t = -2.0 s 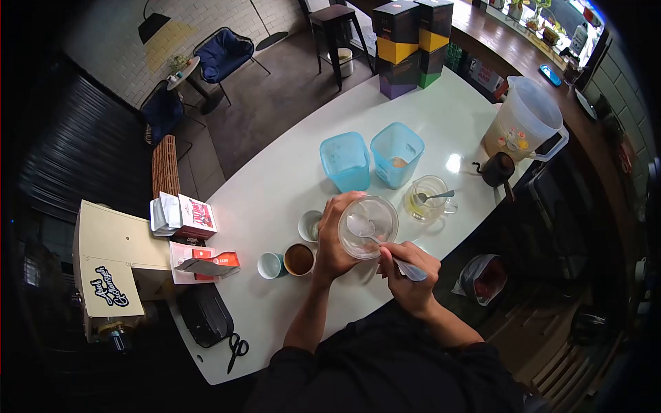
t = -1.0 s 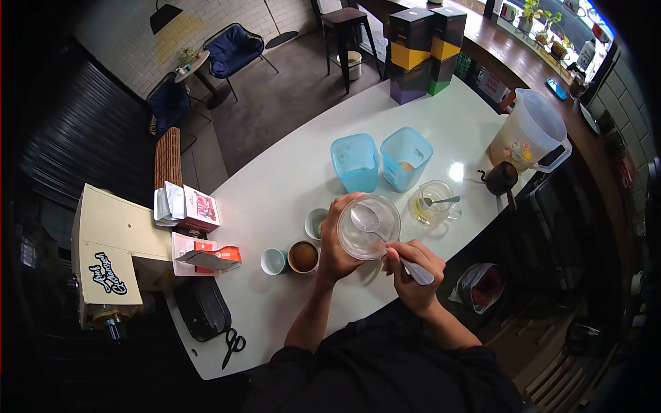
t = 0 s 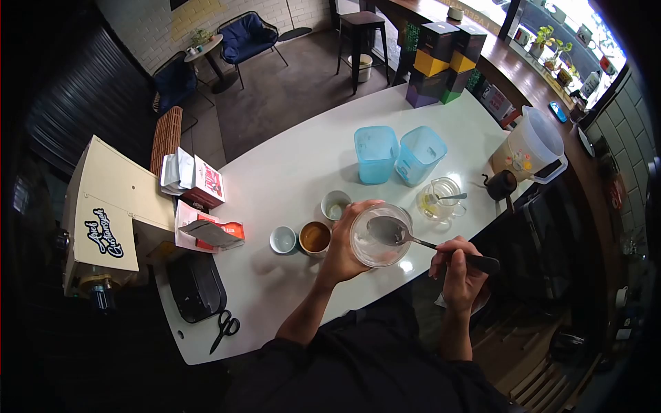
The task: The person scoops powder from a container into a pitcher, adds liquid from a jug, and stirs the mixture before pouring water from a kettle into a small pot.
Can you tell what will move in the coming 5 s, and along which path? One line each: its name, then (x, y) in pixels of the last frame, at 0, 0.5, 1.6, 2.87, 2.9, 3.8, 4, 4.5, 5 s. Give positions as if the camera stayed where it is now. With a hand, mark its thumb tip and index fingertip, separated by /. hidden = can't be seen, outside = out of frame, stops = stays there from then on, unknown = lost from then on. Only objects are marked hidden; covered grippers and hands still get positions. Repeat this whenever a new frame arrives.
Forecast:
clear plastic cup: (380, 235) (383, 260) (426, 285) (490, 160) (491, 159) (475, 154) (471, 157) (464, 156) (462, 155)
long metal spoon: (427, 245) (411, 262) (455, 277) (529, 162) (528, 159) (513, 154) (513, 154) (511, 154) (517, 149)
left hand: (396, 255)/(379, 201) (393, 284)/(388, 224) (430, 309)/(440, 257) (497, 180)/(486, 136) (496, 177)/(486, 133) (475, 170)/(477, 125) (469, 172)/(473, 132) (463, 171)/(462, 136) (467, 174)/(461, 136)
right hand: (455, 247)/(438, 243) (425, 255)/(418, 258) (461, 269)/(458, 273) (550, 162)/(539, 160) (548, 160)/(537, 158) (522, 155)/(515, 155) (521, 155)/(514, 155) (520, 155)/(512, 155) (539, 152)/(525, 149)

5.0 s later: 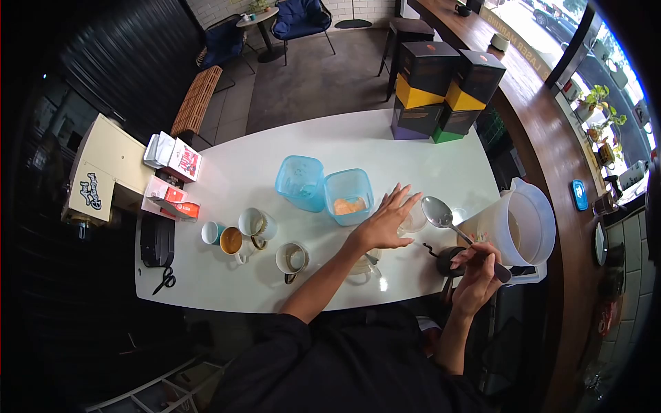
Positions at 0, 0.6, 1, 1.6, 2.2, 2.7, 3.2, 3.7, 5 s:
long metal spoon: (463, 236) (369, 196) (363, 202) (365, 202) (360, 205) (357, 209) (362, 209) (368, 209) (363, 205)
left hand: (407, 235)/(417, 191) (311, 229)/(315, 207) (333, 222)/(335, 214) (338, 223)/(334, 219) (336, 228)/(328, 186) (336, 226)/(332, 188) (339, 225)/(339, 192) (340, 222)/(339, 191) (338, 217)/(337, 183)
right hand: (494, 253)/(477, 240) (381, 188)/(374, 192) (369, 196)/(368, 194) (374, 204)/(370, 196) (370, 212)/(364, 201) (369, 222)/(359, 208) (370, 220)/(363, 208) (373, 216)/(370, 209) (372, 213)/(367, 202)

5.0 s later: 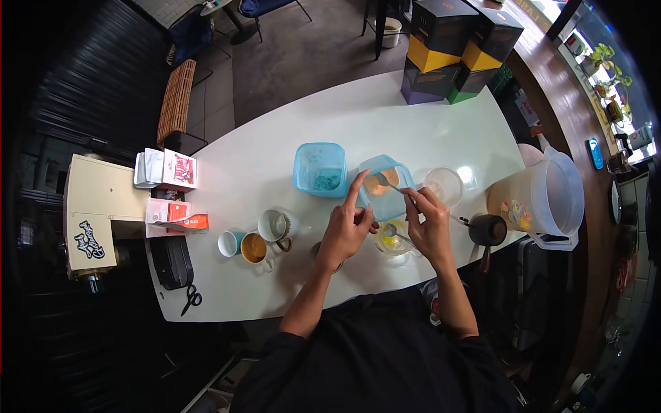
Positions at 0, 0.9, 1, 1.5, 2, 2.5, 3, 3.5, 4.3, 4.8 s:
long metal spoon: (399, 190) (403, 189) (404, 191) (404, 195) (403, 192) (413, 191) (422, 192) (424, 193) (421, 186) (428, 188)
blue container of orange powder: (385, 187) (387, 187) (388, 187) (387, 187) (388, 187) (389, 187) (388, 185) (386, 186) (380, 171) (379, 172)
left hand: (372, 206)/(364, 168) (373, 201)/(362, 162) (374, 201)/(365, 161) (374, 206)/(368, 166) (373, 204)/(365, 163) (372, 202)/(364, 162) (372, 199)/(360, 160) (367, 195)/(355, 159) (373, 191)/(356, 160) (367, 193)/(362, 183)
right hand: (409, 197)/(403, 186) (415, 199)/(410, 187) (414, 200)/(408, 187) (411, 200)/(407, 190) (417, 196)/(413, 190) (430, 199)/(427, 191) (450, 199)/(442, 192) (454, 201)/(447, 195) (456, 198)/(448, 190) (472, 200)/(462, 192)

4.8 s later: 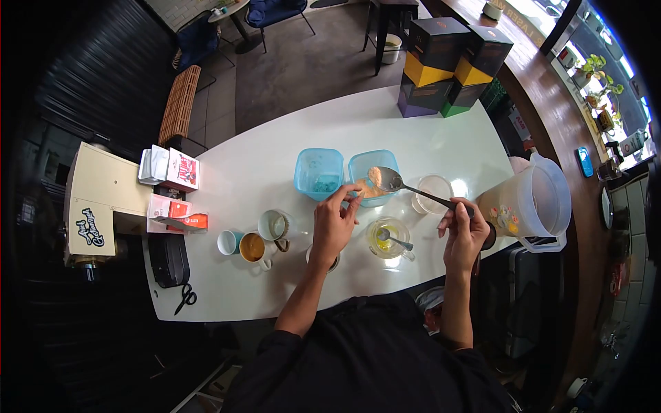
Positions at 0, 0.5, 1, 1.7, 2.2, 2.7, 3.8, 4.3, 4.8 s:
long metal spoon: (419, 192) (434, 230) (423, 242) (434, 193) (388, 189) stops
black gooseneck kettle: (489, 236) (489, 236) (489, 236) (489, 236) (489, 236) (482, 236) (490, 225) (492, 192) (491, 183)
left hand: (362, 196)/(358, 187) (364, 219)/(364, 206) (361, 214)/(361, 204) (357, 213)/(356, 198) (358, 227)/(359, 211) (373, 267)/(372, 233) (398, 249)/(384, 209) stops
right hand: (460, 202)/(451, 196) (483, 235)/(472, 232) (443, 253)/(438, 245) (474, 200)/(463, 196) (394, 179)/(392, 176) (463, 239)/(474, 220) (483, 248)/(504, 215) (488, 220)/(495, 183) (487, 213)/(489, 174)

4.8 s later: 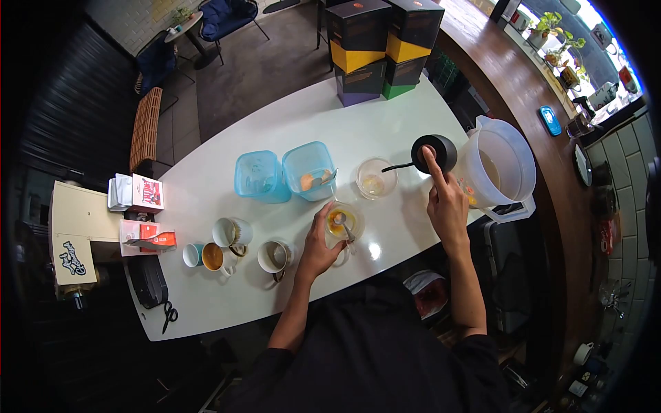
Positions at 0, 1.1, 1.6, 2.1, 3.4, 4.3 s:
black gooseneck kettle: (434, 155) (431, 190) (424, 210) (422, 204) stops
small metal teaspoon: (345, 227) (345, 227) (345, 227) (345, 227) (354, 217) (356, 219)
left hand: (347, 239)/(331, 199) (347, 240)/(330, 197) (338, 242)/(328, 200) (354, 237)/(335, 196) (359, 233)/(336, 194) (351, 239)/(351, 206)
right hand: (438, 188)/(427, 146) (436, 213)/(451, 178) (429, 232)/(439, 199) (391, 234)/(401, 222) (366, 231)/(371, 230) (381, 229)/(390, 228)

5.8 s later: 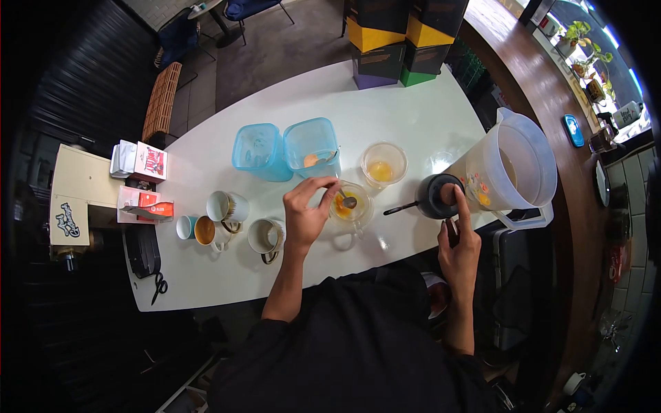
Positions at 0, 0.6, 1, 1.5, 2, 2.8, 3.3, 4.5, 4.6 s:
black gooseneck kettle: (440, 196) (409, 155) (407, 155) (408, 157) (406, 156) (415, 157) (411, 158) (439, 198) (440, 205)
left hand: (339, 186)/(338, 178) (323, 182)/(314, 172) (325, 183)/(314, 174) (323, 183)/(314, 175) (324, 185)/(315, 176) (326, 189)/(320, 178) (329, 201)/(332, 196) (324, 199)/(322, 195) (324, 195)/(323, 190)
right hand: (445, 223)/(459, 183) (421, 192)/(409, 147) (419, 191)/(403, 150) (420, 191)/(401, 154) (418, 191)/(399, 154) (426, 194)/(413, 153) (425, 196)/(411, 155) (448, 221)/(467, 183) (448, 230)/(463, 193)

